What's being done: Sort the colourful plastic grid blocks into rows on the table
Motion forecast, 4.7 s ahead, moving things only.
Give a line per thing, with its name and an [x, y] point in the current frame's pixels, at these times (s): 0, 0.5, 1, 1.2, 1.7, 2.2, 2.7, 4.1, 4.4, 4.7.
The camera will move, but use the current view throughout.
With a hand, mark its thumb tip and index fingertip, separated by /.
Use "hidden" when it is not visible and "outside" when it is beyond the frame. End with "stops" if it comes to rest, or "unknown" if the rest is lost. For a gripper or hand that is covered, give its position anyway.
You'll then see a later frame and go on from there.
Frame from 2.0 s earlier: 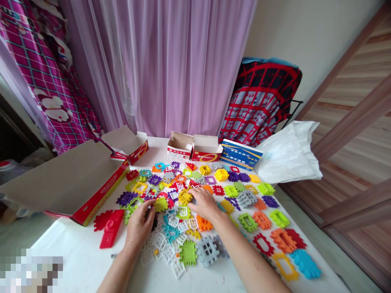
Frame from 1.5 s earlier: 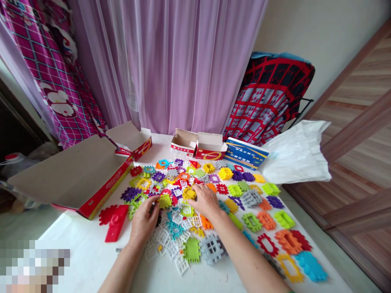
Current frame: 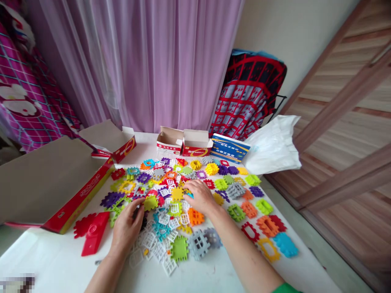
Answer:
yellow open-frame block: hidden [188, 185] [188, 185] [188, 185] [188, 185] [188, 185] [188, 185] [189, 186] [190, 186] [212, 185]
yellow grid block: hidden [251, 173] [240, 178] [229, 173] [200, 161] [197, 163] stops
right hand: [185, 195]/[183, 190] [252, 177]/[247, 176] [239, 183]/[241, 181] [239, 181]/[242, 180] [202, 165]/[203, 161] [197, 165]/[199, 162] [197, 165]/[200, 162] [191, 193]/[192, 186] [191, 193]/[193, 180] [212, 194]/[213, 181]

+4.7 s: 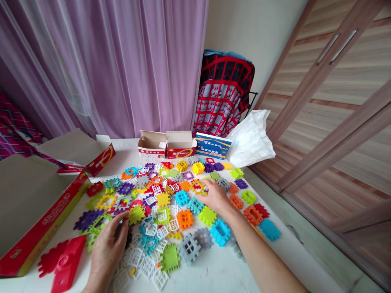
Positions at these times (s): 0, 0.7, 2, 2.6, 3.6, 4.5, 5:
yellow open-frame block: [197, 186] [248, 197] hidden [271, 207] [183, 204] hidden hidden
yellow solid block: [163, 199] [163, 199] [163, 199] [163, 199] [163, 199] [162, 202] [192, 184]
right hand: [197, 195]/[198, 181] [246, 207]/[246, 195] unknown

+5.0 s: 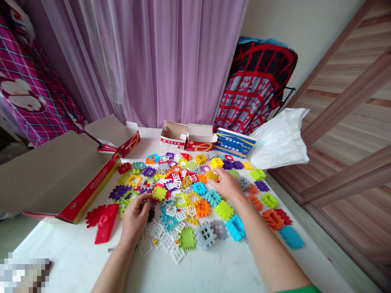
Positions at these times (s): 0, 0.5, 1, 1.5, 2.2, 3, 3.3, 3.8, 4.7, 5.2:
yellow solid block: [211, 176] [207, 177] [190, 178] [180, 191] stops
red solid block: hidden hidden hidden [191, 177] [187, 188] [198, 186] [264, 201] [283, 216] stops
right hand: [209, 180]/[212, 171] [205, 180]/[208, 173] [195, 179]/[197, 174] [195, 180]/[195, 177] [201, 183]/[197, 181] [195, 192]/[197, 177] [261, 205]/[267, 189] [283, 216]/[288, 200] [272, 201]/[266, 188] [267, 203]/[263, 193]

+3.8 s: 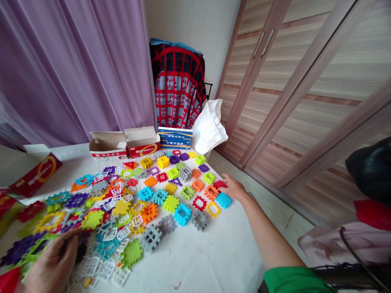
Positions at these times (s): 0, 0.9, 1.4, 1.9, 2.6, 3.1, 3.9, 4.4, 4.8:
right hand: [220, 188]/[221, 175] [202, 182]/[200, 172] [202, 185]/[201, 176] [211, 174]/[217, 167] [153, 182]/[156, 175] [135, 183]/[139, 180] [135, 190]/[142, 181] [109, 200]/[117, 196] [92, 194]/[99, 187]

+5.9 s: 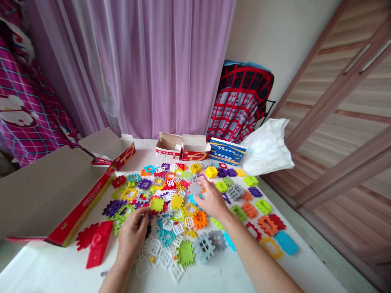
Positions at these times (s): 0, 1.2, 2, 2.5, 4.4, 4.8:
grey block: [195, 189] [206, 162] [204, 163] hidden [207, 163] [207, 163]
right hand: [197, 196]/[196, 179] [205, 162]/[210, 156] [203, 162]/[208, 159] [200, 158]/[199, 157] [178, 168]/[178, 165] [187, 167]/[189, 160]

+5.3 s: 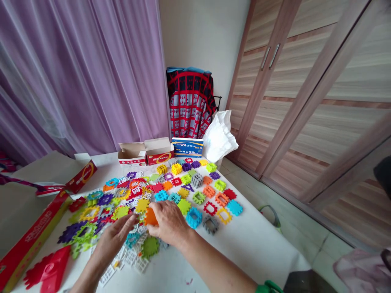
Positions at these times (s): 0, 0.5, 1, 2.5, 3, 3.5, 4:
orange solid block: [151, 216] [159, 225] [185, 209] [207, 179] stops
left hand: [135, 218]/[138, 220] [153, 224]/[152, 232] [151, 229]/[152, 229] [120, 250]/[119, 239] stops
right hand: [148, 225]/[149, 211] [164, 235]/[162, 215] [191, 215]/[193, 203] [207, 183]/[207, 177] [201, 187]/[199, 170] [195, 182]/[200, 172] [210, 173]/[211, 169]

